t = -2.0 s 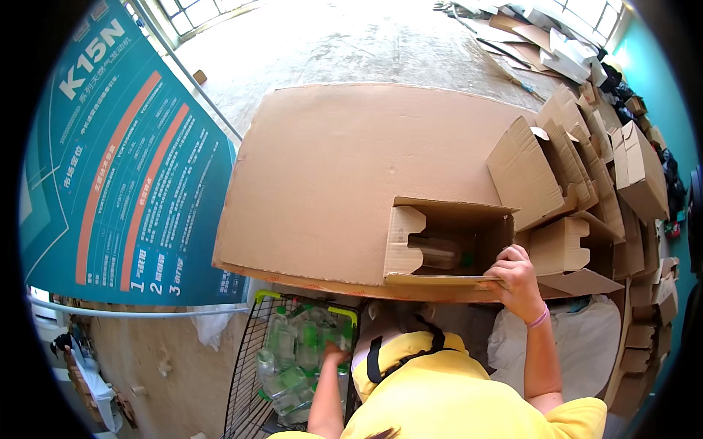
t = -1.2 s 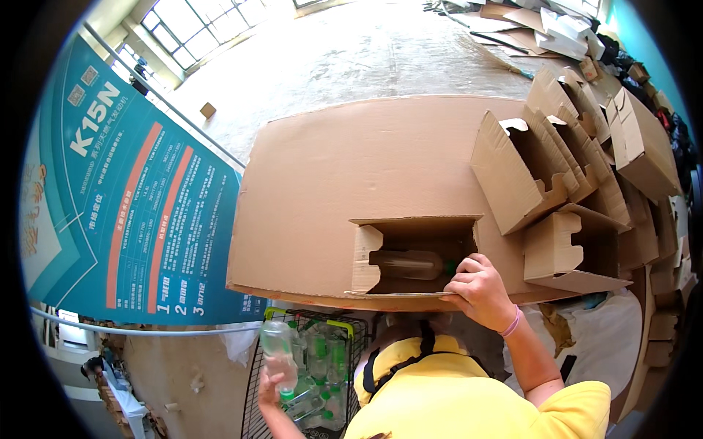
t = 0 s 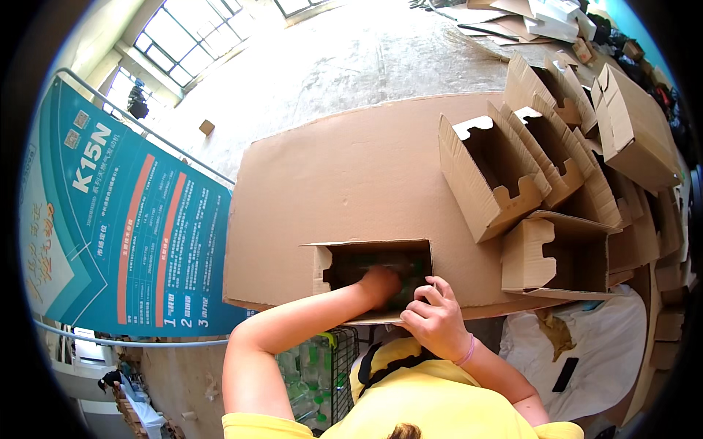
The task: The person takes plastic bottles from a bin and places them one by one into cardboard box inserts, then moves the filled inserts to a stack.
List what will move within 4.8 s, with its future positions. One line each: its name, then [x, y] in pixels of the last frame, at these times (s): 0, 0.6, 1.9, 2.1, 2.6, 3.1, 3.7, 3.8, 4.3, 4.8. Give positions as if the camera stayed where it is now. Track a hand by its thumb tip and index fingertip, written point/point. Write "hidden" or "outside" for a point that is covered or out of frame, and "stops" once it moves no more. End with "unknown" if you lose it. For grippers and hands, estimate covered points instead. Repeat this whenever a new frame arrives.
brown cardboard box: [371, 280] [360, 276] [353, 273] [332, 263] [296, 253] [229, 194] [232, 161] stops
left hand: [384, 300]/[387, 289] [369, 289]/[365, 258] [355, 332]/[347, 282] [362, 320]/[335, 278] [337, 296]/[299, 273] [262, 199]/[240, 189] [248, 164]/[233, 155] [251, 165]/[235, 157] [341, 249]/[333, 228] [276, 315]/[271, 309]
right hand: [402, 321]/[409, 321] [408, 313]/[408, 298] [417, 228]/[412, 228] [390, 196]/[374, 200] [341, 256]/[340, 254] [298, 265]/[298, 244] [390, 300]/[386, 273] [388, 299]/[384, 274] [379, 291]/[375, 266] [478, 189]/[493, 161]

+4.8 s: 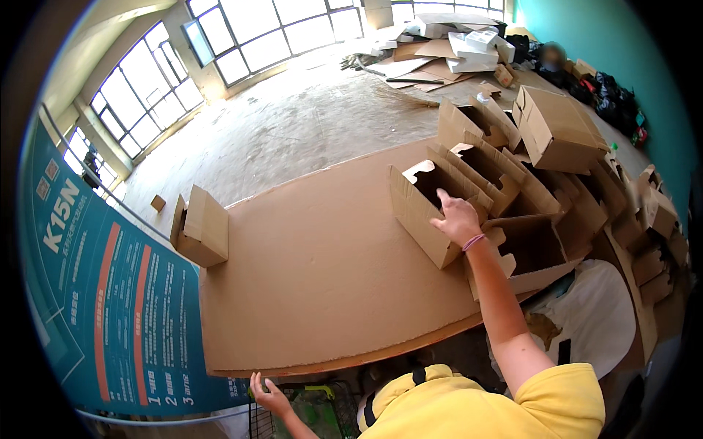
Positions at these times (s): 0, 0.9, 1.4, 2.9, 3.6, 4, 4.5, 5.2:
brown cardboard box: [437, 209] [359, 325] [354, 324] [345, 313] [344, 313] [340, 314] stops
clear green-capped plastic bottle: hidden hidden [267, 436] [351, 311] stops
clear green-capped plastic bottle: hidden hidden hidden hidden hidden [318, 405] [223, 391] [360, 332]
left hand: [268, 379]/[261, 373] outside [280, 431]/[256, 430] [317, 316]/[313, 293] [344, 412]/[326, 404] [341, 408]/[316, 401] [219, 398]/[189, 391] [366, 342]/[378, 323]
right hand: [432, 221]/[440, 195] [399, 352]/[397, 349] [393, 351]/[394, 348] [390, 342]/[387, 340] [389, 340]/[388, 339] [389, 340]/[385, 340] [383, 341]/[382, 341] [381, 344]/[382, 344]

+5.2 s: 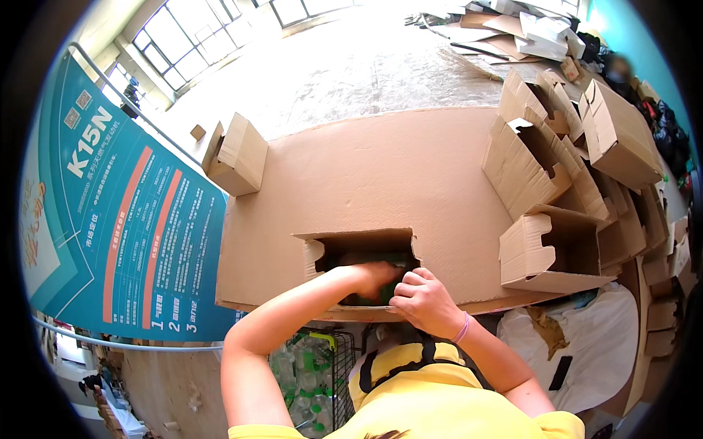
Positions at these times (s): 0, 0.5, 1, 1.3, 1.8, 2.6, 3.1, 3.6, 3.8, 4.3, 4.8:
brown cardboard box: [360, 268] [360, 268] [356, 272] [365, 268] [357, 267] [286, 214] [267, 160] [270, 146] stops
brown cardboard box: [552, 252] [552, 252] [552, 252] [552, 252] [552, 252] [552, 252] [552, 252] [552, 252] [552, 252] [552, 252] [552, 269]
left hand: [382, 300]/[399, 283] [384, 286]/[393, 272] [324, 305]/[315, 283] [311, 232]/[294, 203] [357, 323]/[346, 275] [315, 244]/[292, 230] [283, 171]/[268, 163] [284, 153]/[275, 143] [308, 172]/[296, 158] [346, 268]/[339, 252] [258, 312]/[256, 308]
right hand: [399, 306]/[399, 306] [397, 305]/[398, 302] [408, 297]/[413, 272] [412, 273]/[430, 241] [412, 226]/[406, 223] [320, 245]/[320, 229] [404, 299]/[400, 277] [407, 301]/[400, 280] [401, 299]/[395, 277] [464, 276]/[472, 246] [555, 309]/[569, 278]

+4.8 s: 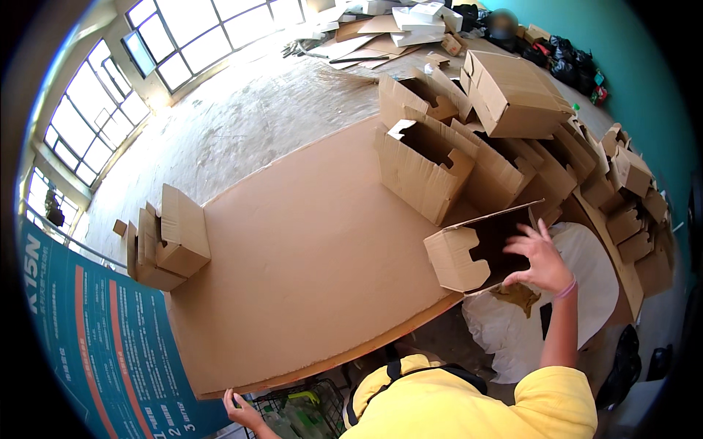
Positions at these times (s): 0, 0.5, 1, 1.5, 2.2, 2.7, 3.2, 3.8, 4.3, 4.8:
brown cardboard box: [483, 250] [491, 238] [340, 310] [324, 326] [321, 333] [304, 335] [302, 330] [309, 317] [316, 315] [306, 318]
clear green-capped plastic bottle: hidden hidden [317, 423] [314, 420] [201, 425] [317, 328] [321, 319] [303, 324] stops
clear green-capped plastic bottle: hidden hidden hidden hidden hidden hidden hidden hidden [307, 406] [203, 414]
left hand: [235, 395]/[231, 392] [283, 438]/outside [336, 433]/[319, 437] [331, 425]/[319, 431] outside/[191, 400] [314, 354]/[306, 324] [312, 324]/[314, 321] [312, 418]/[295, 410] [331, 414]/[310, 402] [210, 422]/[178, 412]
right hand: [501, 288]/[503, 253] [498, 271]/[494, 265] [348, 357]/[344, 355] [333, 373]/[324, 356] [376, 343]/[378, 339] [357, 357]/[361, 355] [355, 356]/[357, 354] [355, 348]/[355, 344] [363, 344]/[358, 343] [354, 349]/[355, 346]

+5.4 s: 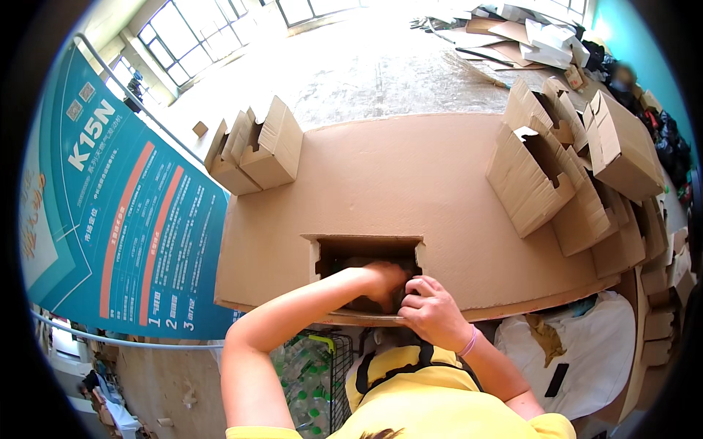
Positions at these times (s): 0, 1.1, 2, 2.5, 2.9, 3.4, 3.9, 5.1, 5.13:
brown cardboard box: [365, 277] [367, 269] [376, 278] [368, 267] [345, 264] [317, 179] [307, 136] stops
left hand: [386, 310]/[402, 286] [386, 285]/[392, 269] [352, 270]/[348, 243] [361, 315]/[343, 270] [371, 319]/[343, 292] [347, 210]/[324, 191] [331, 152]/[312, 138] [265, 296]/[257, 288] [260, 308]/[253, 301]
right hand: [406, 317]/[409, 315] [412, 308]/[408, 290] [428, 296]/[438, 280] [419, 258]/[422, 251] [368, 271]/[385, 247] [344, 218]/[354, 201] [413, 315]/[408, 292] [531, 202]/[544, 178] [531, 206]/[542, 187]

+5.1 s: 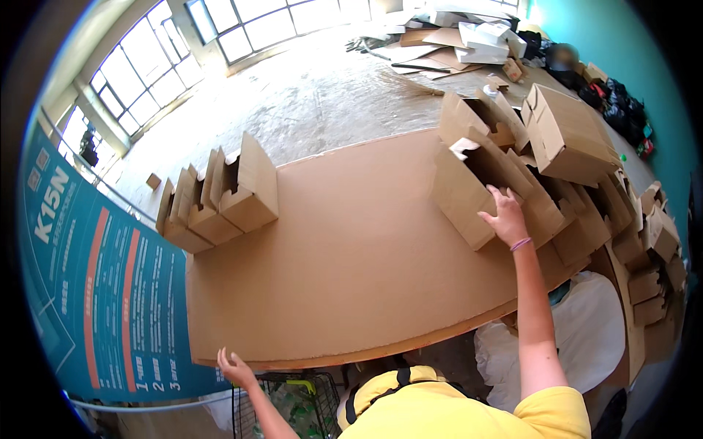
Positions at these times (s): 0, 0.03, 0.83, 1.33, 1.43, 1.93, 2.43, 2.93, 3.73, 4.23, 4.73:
brown cardboard box: [479, 189] [480, 188] [340, 340] [343, 339] [343, 339] [339, 337] [345, 321] [327, 325] [332, 313] [337, 307] [336, 309]
clear green-capped plastic bottle: hidden hidden hidden hidden hidden [305, 420] [215, 360] [263, 343] [325, 316] stops
left hand: [237, 351]/[227, 345] [235, 363]/[227, 357] [344, 414]/[321, 411] [352, 429]/[344, 429] [352, 434]/[343, 431] [314, 429]/[305, 434] [174, 377]/[173, 356] [356, 321]/[354, 318] [225, 364]/[225, 360] [313, 408]/[296, 398] [311, 408]/[296, 397]
right hand: [474, 214]/[483, 187] [475, 217]/[483, 195] [368, 376]/[374, 371] [369, 377]/[371, 371] [370, 376]/[371, 371] [369, 372]/[374, 369] [380, 357]/[381, 355] [369, 362]/[371, 362] [371, 355]/[368, 354] [374, 351]/[368, 347] [376, 349]/[369, 346]

